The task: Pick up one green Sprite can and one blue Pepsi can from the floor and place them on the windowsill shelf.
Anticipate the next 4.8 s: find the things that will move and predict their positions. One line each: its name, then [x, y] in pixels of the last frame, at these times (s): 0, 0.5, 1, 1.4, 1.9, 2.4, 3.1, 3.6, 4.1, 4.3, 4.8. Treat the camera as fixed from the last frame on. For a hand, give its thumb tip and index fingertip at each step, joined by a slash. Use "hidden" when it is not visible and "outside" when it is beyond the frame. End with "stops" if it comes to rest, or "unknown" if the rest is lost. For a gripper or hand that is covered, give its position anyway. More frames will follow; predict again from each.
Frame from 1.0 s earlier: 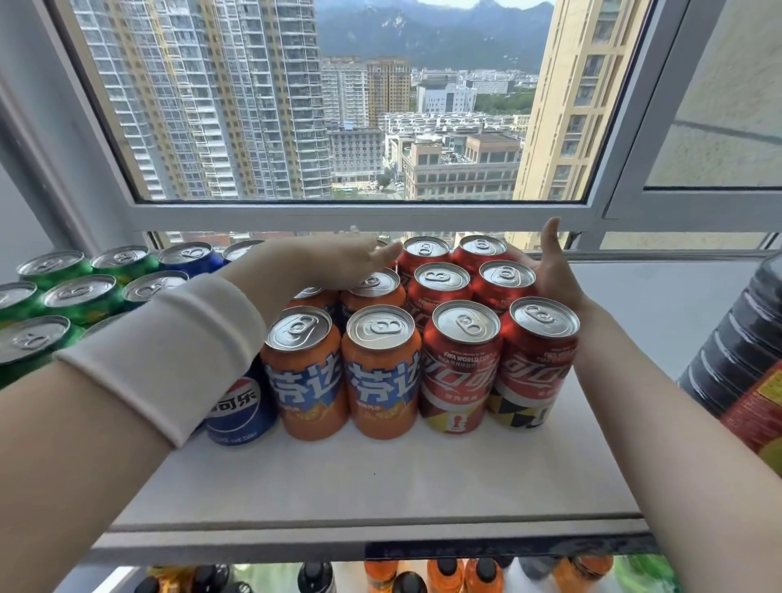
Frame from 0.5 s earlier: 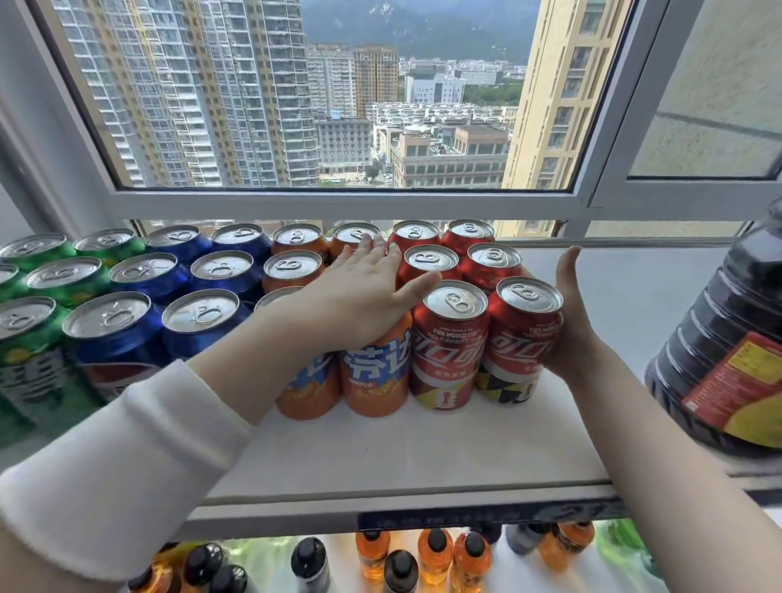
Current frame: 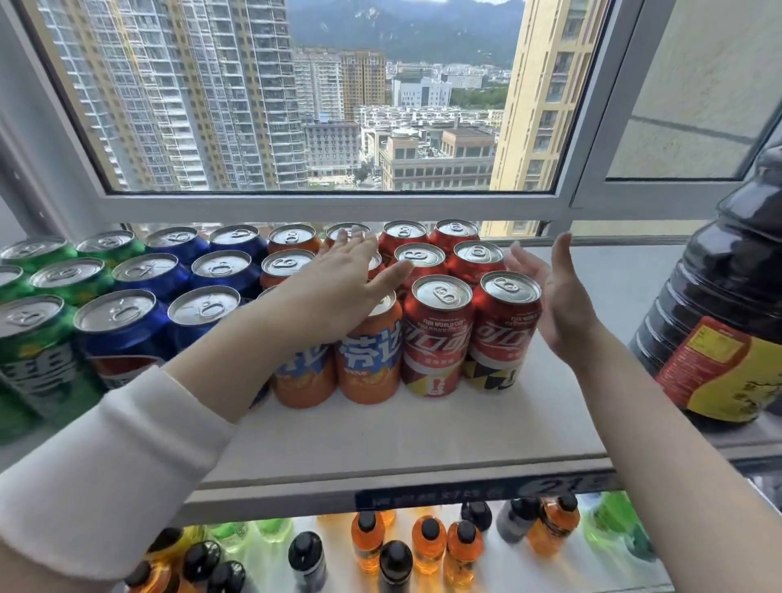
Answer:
left hand: [411, 265]/[378, 226] [282, 256]/[268, 223] outside outside/[27, 272] outside/[55, 278] outside/[63, 250] outside/[46, 252] outside/[42, 277] outside/[15, 271] outside/[17, 269] outside/[7, 275]
right hand: [557, 228]/[506, 242] [327, 256]/[351, 215] [204, 251]/[280, 223] [70, 282]/[158, 243] [105, 287]/[158, 245] [97, 285]/[151, 243] [74, 283]/[144, 243] [68, 292]/[115, 252] [130, 271]/[181, 235] [150, 287]/[199, 249] [93, 283]/[178, 246]

